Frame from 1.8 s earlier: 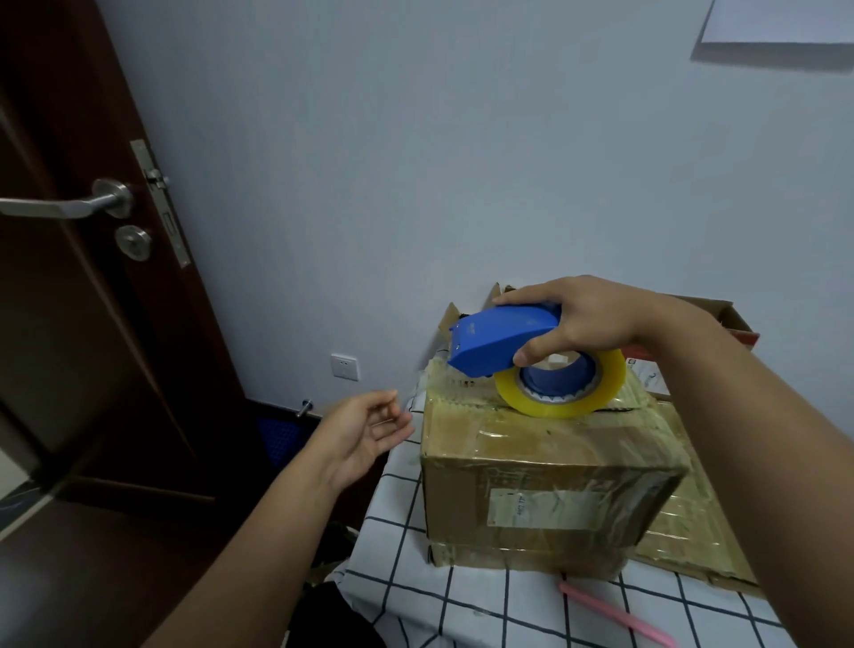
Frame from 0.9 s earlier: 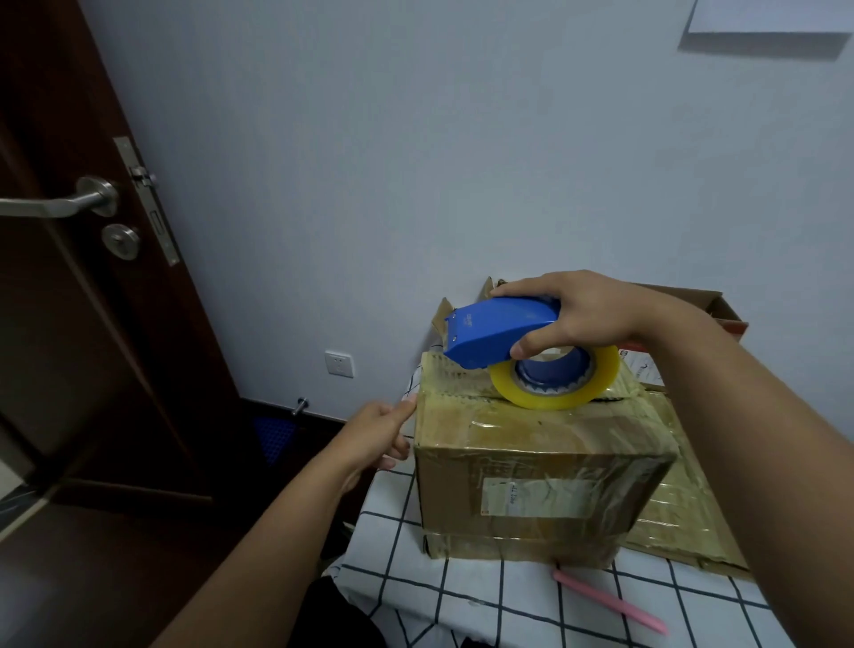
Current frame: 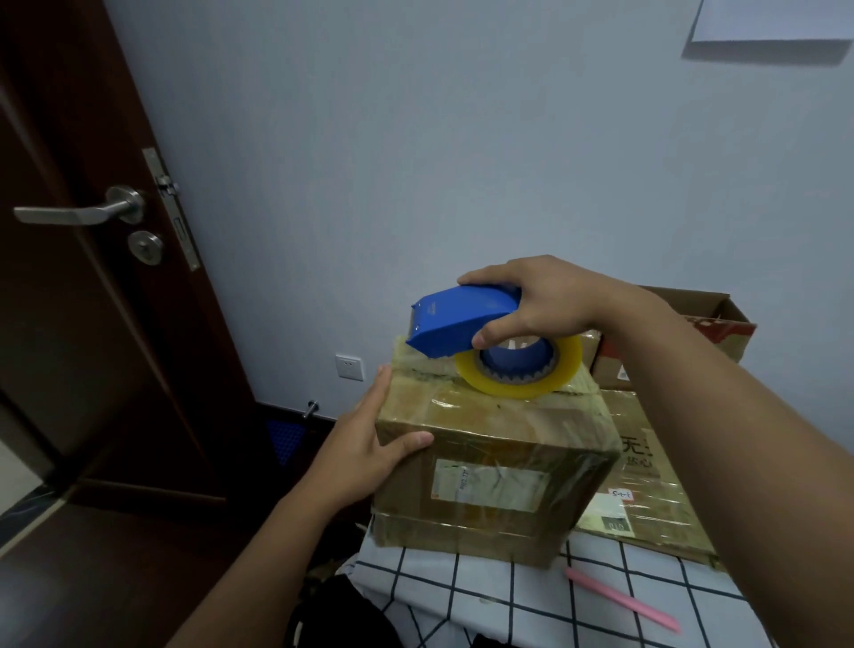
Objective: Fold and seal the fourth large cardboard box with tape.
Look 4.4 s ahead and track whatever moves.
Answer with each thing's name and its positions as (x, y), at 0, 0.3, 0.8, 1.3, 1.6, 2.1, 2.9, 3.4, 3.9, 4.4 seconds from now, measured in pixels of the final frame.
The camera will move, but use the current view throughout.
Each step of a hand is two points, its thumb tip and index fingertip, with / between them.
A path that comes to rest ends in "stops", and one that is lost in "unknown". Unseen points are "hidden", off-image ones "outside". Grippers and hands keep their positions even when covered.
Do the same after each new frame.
blue tape dispenser with yellow tape roll: (494, 338) (470, 352) (468, 355) (484, 355) (483, 353) (518, 339) (524, 359) (523, 367) (557, 358) (582, 365)
large taped brown cardboard box: (491, 454) (471, 457) (469, 457) (481, 457) (480, 456) (478, 456) (482, 455) (474, 455) (482, 453) (495, 454)
left hand: (432, 433)/(394, 355) (413, 443)/(365, 363) (422, 404)/(399, 346) (416, 408)/(397, 355) (416, 383)/(413, 344) (408, 390)/(402, 350) (458, 427)/(430, 364) (474, 448)/(440, 362) (475, 453)/(443, 363) (485, 451)/(451, 369)
right hand: (472, 336)/(457, 277) (446, 352)/(434, 296) (441, 351)/(428, 298) (452, 354)/(438, 305) (448, 351)/(430, 306) (485, 338)/(460, 304) (495, 360)/(483, 325) (476, 383)/(482, 328) (501, 366)/(478, 320) (522, 369)/(502, 321)

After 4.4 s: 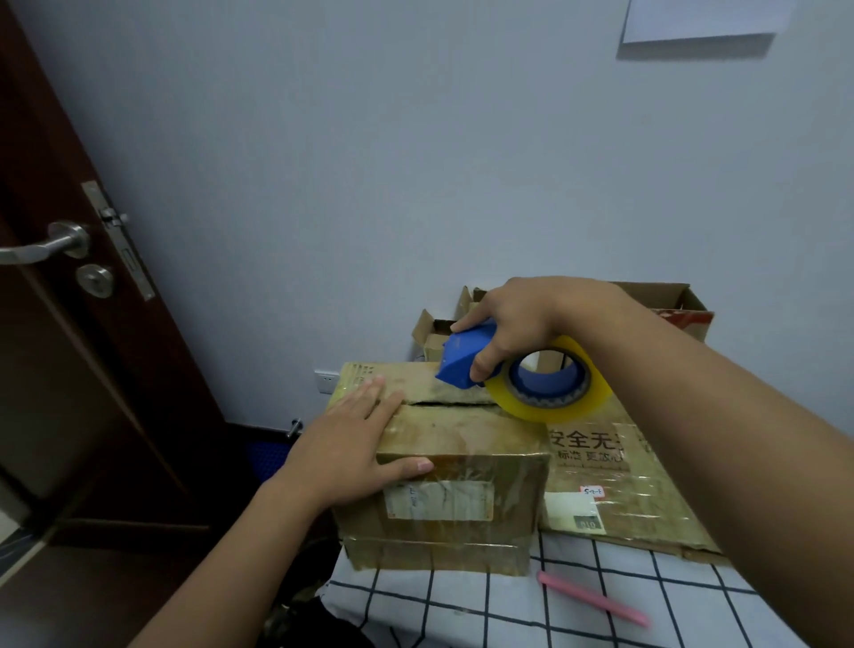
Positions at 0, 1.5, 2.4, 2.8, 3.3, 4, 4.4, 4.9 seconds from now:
blue tape dispenser with yellow tape roll: (526, 369) (560, 368) (660, 389) (676, 402) (699, 409) (749, 460) (719, 464) (699, 495)
large taped brown cardboard box: (438, 466) (440, 464) (439, 459) (446, 456) (451, 451) (469, 453) (473, 448) (473, 444)
left hand: (432, 463)/(404, 381) (462, 470)/(437, 372) (461, 460)/(455, 385) (517, 448)/(476, 383) (574, 444)/(556, 373) (587, 459)/(579, 386) (578, 473)/(594, 396) (578, 469)/(581, 404)
right hand: (465, 377)/(449, 330) (502, 376)/(478, 330) (595, 387)/(562, 331) (602, 401)/(569, 341) (609, 402)/(578, 338) (645, 443)/(612, 380) (620, 453)/(586, 402) (630, 494)/(612, 449)

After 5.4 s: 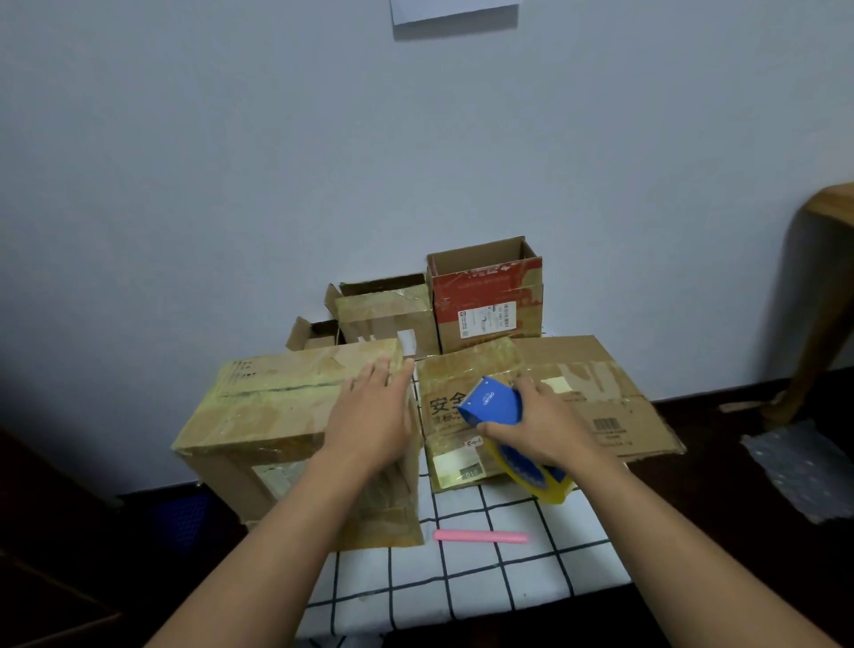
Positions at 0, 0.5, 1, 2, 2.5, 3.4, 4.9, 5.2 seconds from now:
blue tape dispenser with yellow tape roll: (512, 434) (473, 405) (441, 407) (378, 474) (378, 474) (465, 429) (188, 390) (191, 389)
large taped brown cardboard box: (315, 441) (352, 415) (319, 425) (310, 431) (280, 456) (304, 444) (282, 462) (282, 462)
left hand: (403, 396)/(411, 346) (312, 441)/(379, 398) (338, 440)/(345, 384) (343, 460)/(324, 392) (305, 480)/(297, 408) (325, 466)/(309, 397) (232, 331)/(251, 336) (221, 326)/(235, 347)
right hand: (477, 427)/(509, 402) (449, 397)/(485, 372) (439, 412)/(475, 382) (319, 428)/(318, 390) (294, 489)/(309, 421) (468, 452)/(462, 410) (297, 362)/(278, 312) (301, 364)/(279, 314)

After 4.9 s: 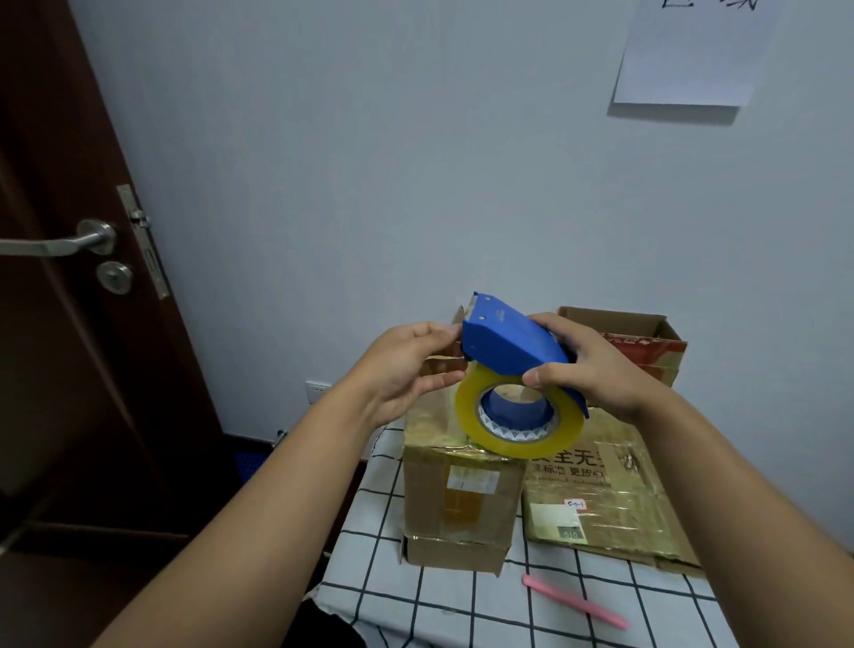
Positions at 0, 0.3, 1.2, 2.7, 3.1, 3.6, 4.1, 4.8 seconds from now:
blue tape dispenser with yellow tape roll: (519, 375) (524, 376) (610, 361) (594, 450) (595, 454) (599, 460) (604, 464) (675, 492)
large taped brown cardboard box: (460, 461) (460, 461) (460, 461) (460, 461) (460, 461) (470, 452) (470, 450) (485, 449)
left hand: (455, 330)/(467, 339) (445, 323)/(451, 344) (449, 306)/(452, 316) (388, 416)/(384, 435) (398, 431)/(395, 448) (407, 455)/(405, 413) (504, 466)/(495, 409) (487, 468)/(501, 426)
right hand: (527, 375)/(505, 327) (530, 378)/(506, 329) (543, 357)/(526, 281) (551, 446)/(516, 383) (553, 451)/(518, 392) (562, 459)/(525, 392) (558, 454)/(530, 388) (611, 486)/(573, 416)

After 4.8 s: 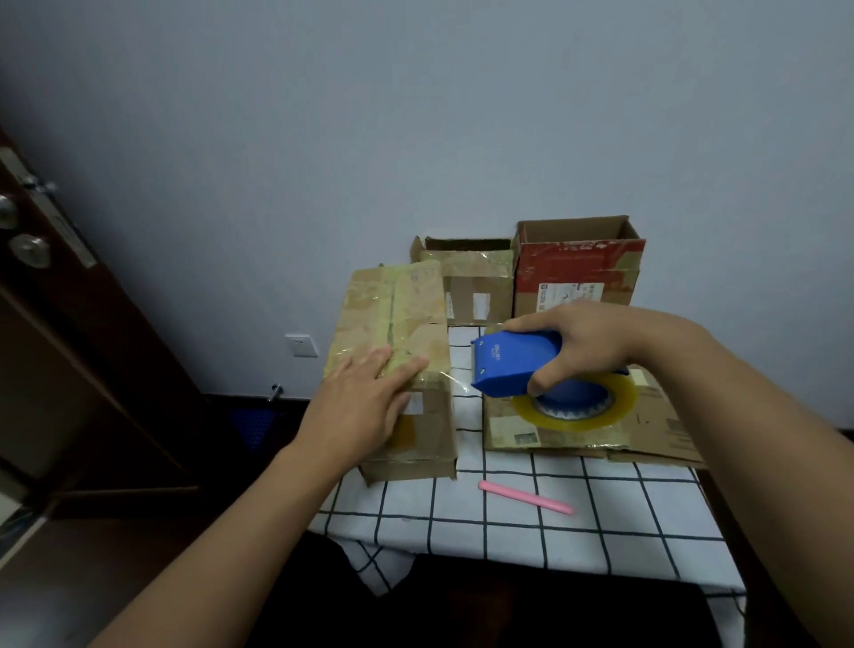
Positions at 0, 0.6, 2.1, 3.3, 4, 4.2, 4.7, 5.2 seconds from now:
blue tape dispenser with yellow tape roll: (554, 379) (554, 433) (435, 303) (440, 308) stops
left hand: (409, 386)/(423, 345) (413, 390)/(424, 351) (331, 379)/(333, 364) (390, 376)/(369, 375) (354, 373)/(350, 351) (332, 389)/(326, 372) (329, 392)/(322, 383) (325, 392)/(322, 388)
right hand: (526, 387)/(496, 325) (522, 447)/(513, 404) (415, 331)/(403, 274) (414, 386)/(403, 278) (431, 389)/(396, 286) (415, 388)/(397, 284) (407, 379)/(397, 283) (408, 379)/(397, 283)

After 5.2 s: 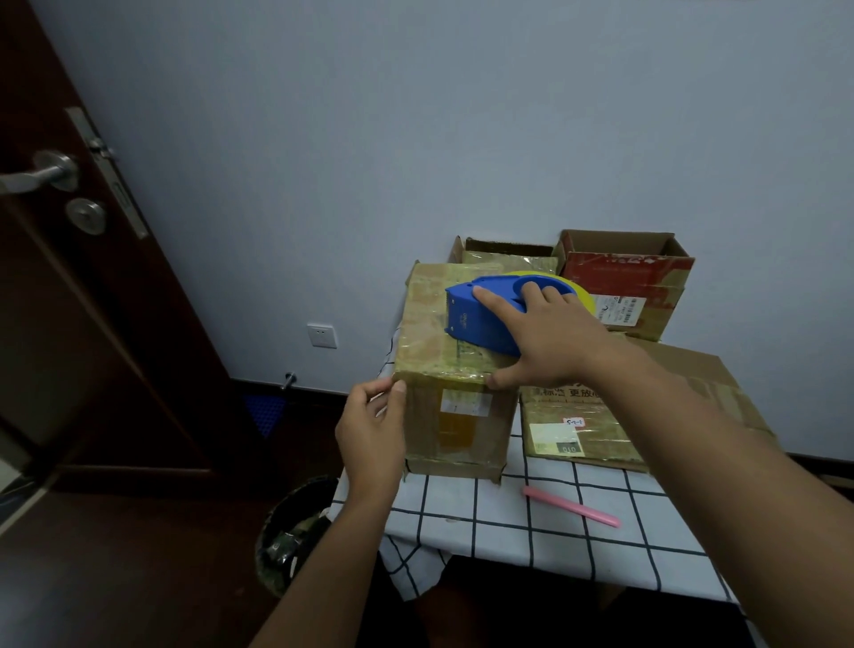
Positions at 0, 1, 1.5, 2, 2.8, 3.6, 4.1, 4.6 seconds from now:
blue tape dispenser with yellow tape roll: (515, 311) (516, 312) (518, 311) (511, 305) (581, 305) (593, 297) (546, 327) (562, 319)
large taped brown cardboard box: (456, 370) (459, 370) (463, 368) (460, 365) (460, 368) (435, 353) (449, 371) (463, 370)
left hand: (396, 384)/(393, 379) (403, 382)/(399, 383) (411, 382)/(413, 356) (533, 381)/(481, 357) (470, 377)/(453, 322) (452, 356)/(461, 296) (491, 393)/(467, 338) (435, 384)/(444, 346)
right hand: (483, 378)/(476, 280) (484, 377)/(477, 280) (501, 386)/(479, 280) (511, 315)/(511, 258) (586, 313)/(609, 258) (602, 299)/(626, 250) (554, 331)/(573, 283) (564, 329)/(583, 269)

